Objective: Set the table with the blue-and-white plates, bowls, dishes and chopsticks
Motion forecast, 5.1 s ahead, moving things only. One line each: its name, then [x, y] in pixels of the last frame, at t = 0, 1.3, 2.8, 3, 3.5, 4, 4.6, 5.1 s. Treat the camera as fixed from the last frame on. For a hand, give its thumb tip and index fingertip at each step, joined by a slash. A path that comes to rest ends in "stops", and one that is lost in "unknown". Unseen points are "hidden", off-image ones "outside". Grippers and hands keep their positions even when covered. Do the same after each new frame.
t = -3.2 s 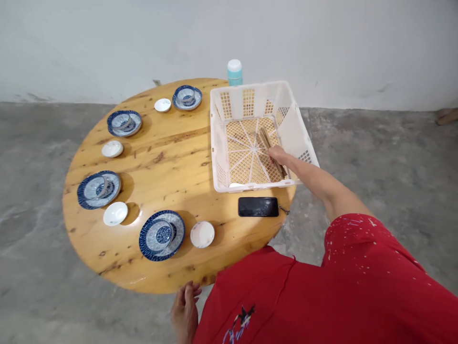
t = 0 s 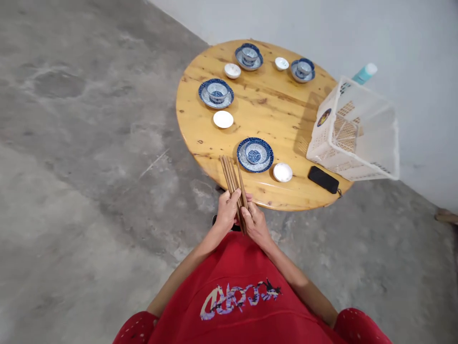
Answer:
bunch of wooden chopsticks: [234, 191] [245, 170] [238, 170] [233, 174] [231, 177] stops
pair of wooden chopsticks: hidden [257, 174] [284, 176] [287, 169] [283, 172] stops
left hand: [241, 189]/[244, 194] [259, 168]/[256, 172] [249, 169]/[245, 174] [243, 173]/[239, 178] [241, 175]/[237, 180] stops
right hand: [243, 208]/[240, 212] [259, 189]/[252, 195] [282, 177]/[276, 182] [286, 173]/[282, 177] [282, 174]/[279, 179] stops

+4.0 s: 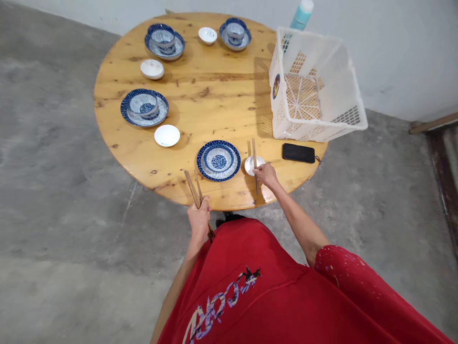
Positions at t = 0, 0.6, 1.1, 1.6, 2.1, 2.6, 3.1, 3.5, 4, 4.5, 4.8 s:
bunch of wooden chopsticks: [199, 203] [198, 204] [199, 204] [198, 200] [177, 192] [145, 198] [55, 225] [27, 225] [23, 173] [53, 126] [81, 111]
pair of wooden chopsticks: hidden hidden hidden hidden hidden hidden hidden [63, 215] [60, 172] [78, 132] [102, 124]
left hand: [209, 197]/[208, 202] [208, 199]/[208, 205] [209, 198]/[208, 205] [208, 195]/[208, 200] [181, 179]/[189, 181] [140, 187]/[152, 190] [43, 212]/[65, 207] [22, 209]/[45, 208] [30, 159]/[55, 165] [66, 117]/[84, 127] [93, 110]/[106, 120]
right hand: [255, 171]/[255, 176] [255, 169]/[257, 171] [254, 170]/[256, 172] [254, 170]/[257, 173] [218, 180]/[217, 184] [163, 208]/[173, 210] [74, 234]/[92, 234] [58, 229]/[74, 232] [58, 186]/[69, 194] [72, 144]/[79, 154] [93, 137]/[92, 145]

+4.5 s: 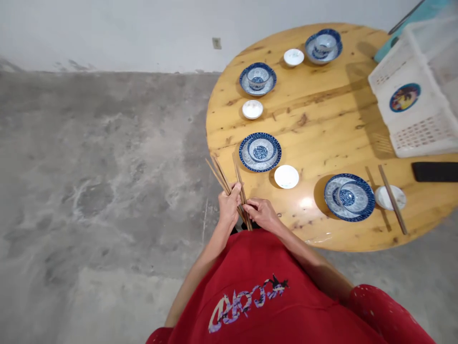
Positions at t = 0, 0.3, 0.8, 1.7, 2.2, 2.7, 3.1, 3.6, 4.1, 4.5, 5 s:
bunch of wooden chopsticks: [228, 192] [241, 172] [223, 153] [222, 157] [221, 155] [223, 140] [218, 139] [198, 141] [178, 134] [179, 120] [179, 77]
pair of wooden chopsticks: [242, 192] [254, 179] [283, 182] [283, 179] [284, 179] [284, 176] [283, 182] stops
pair of wooden chopsticks: hidden hidden hidden hidden hidden hidden hidden hidden hidden [187, 118] [235, 99]
left hand: [242, 184]/[242, 185] [257, 171]/[255, 175] [235, 154]/[238, 157] [233, 160]/[235, 162] [233, 156]/[235, 158] [233, 135]/[240, 142] [221, 127]/[232, 136] [198, 125]/[210, 130] [179, 120]/[190, 127] [182, 108]/[193, 113] [184, 72]/[193, 82]
right hand: [245, 206]/[252, 214] [252, 194]/[255, 203] [275, 186]/[274, 194] [278, 184]/[275, 188] [287, 190]/[283, 195] [272, 180]/[269, 180] [216, 161]/[217, 170] [193, 153]/[198, 163] [179, 151]/[185, 161] [185, 136]/[188, 145] [227, 104]/[228, 113]

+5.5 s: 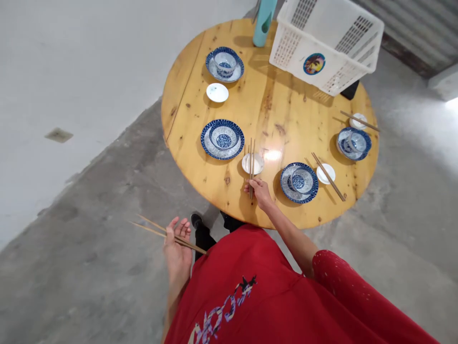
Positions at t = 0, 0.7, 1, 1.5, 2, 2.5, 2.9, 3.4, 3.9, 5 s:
bunch of wooden chopsticks: [170, 236] [129, 207] [129, 200] [126, 201] [129, 202] [129, 206] [129, 207] [128, 202] [122, 183] [93, 113]
left hand: [170, 225]/[178, 220] [134, 196]/[145, 194] [134, 188]/[145, 188] [128, 189]/[140, 188] [132, 190]/[143, 189] [130, 194]/[141, 193] [130, 195]/[141, 194] [127, 187]/[140, 186] [118, 176]/[144, 174] [101, 100]/[123, 119]
right hand: [248, 180]/[248, 183] [245, 181]/[244, 182] [245, 180]/[244, 183] [254, 189]/[247, 192] [248, 190]/[243, 189] [246, 189]/[243, 188] [246, 189]/[243, 188] [256, 194]/[254, 194] [140, 207]/[144, 215] [89, 126]/[97, 140]

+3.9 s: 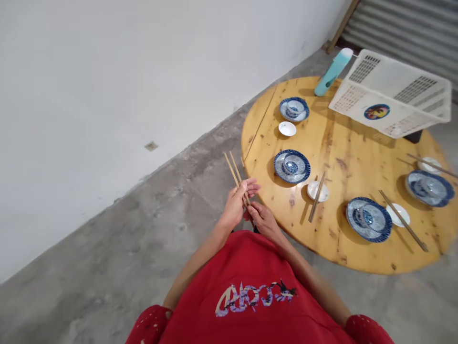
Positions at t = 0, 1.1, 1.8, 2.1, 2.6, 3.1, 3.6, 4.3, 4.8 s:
bunch of wooden chopsticks: [240, 186] [216, 133] [263, 112] [274, 114] [280, 110] [281, 119] stops
left hand: [247, 181]/[256, 183] [223, 128]/[228, 141] [267, 110]/[266, 122] [276, 114]/[270, 123] [282, 110]/[276, 118] [275, 118]/[270, 124] [272, 119]/[272, 125] [267, 123]/[263, 124] [270, 119]/[262, 123]
right hand: [249, 207]/[246, 215] [215, 144]/[216, 153] [257, 115]/[251, 123] [262, 113]/[257, 119] [270, 106]/[265, 113] [274, 116]/[270, 121] [274, 116]/[270, 120] [276, 120]/[274, 122] [278, 117]/[272, 123]

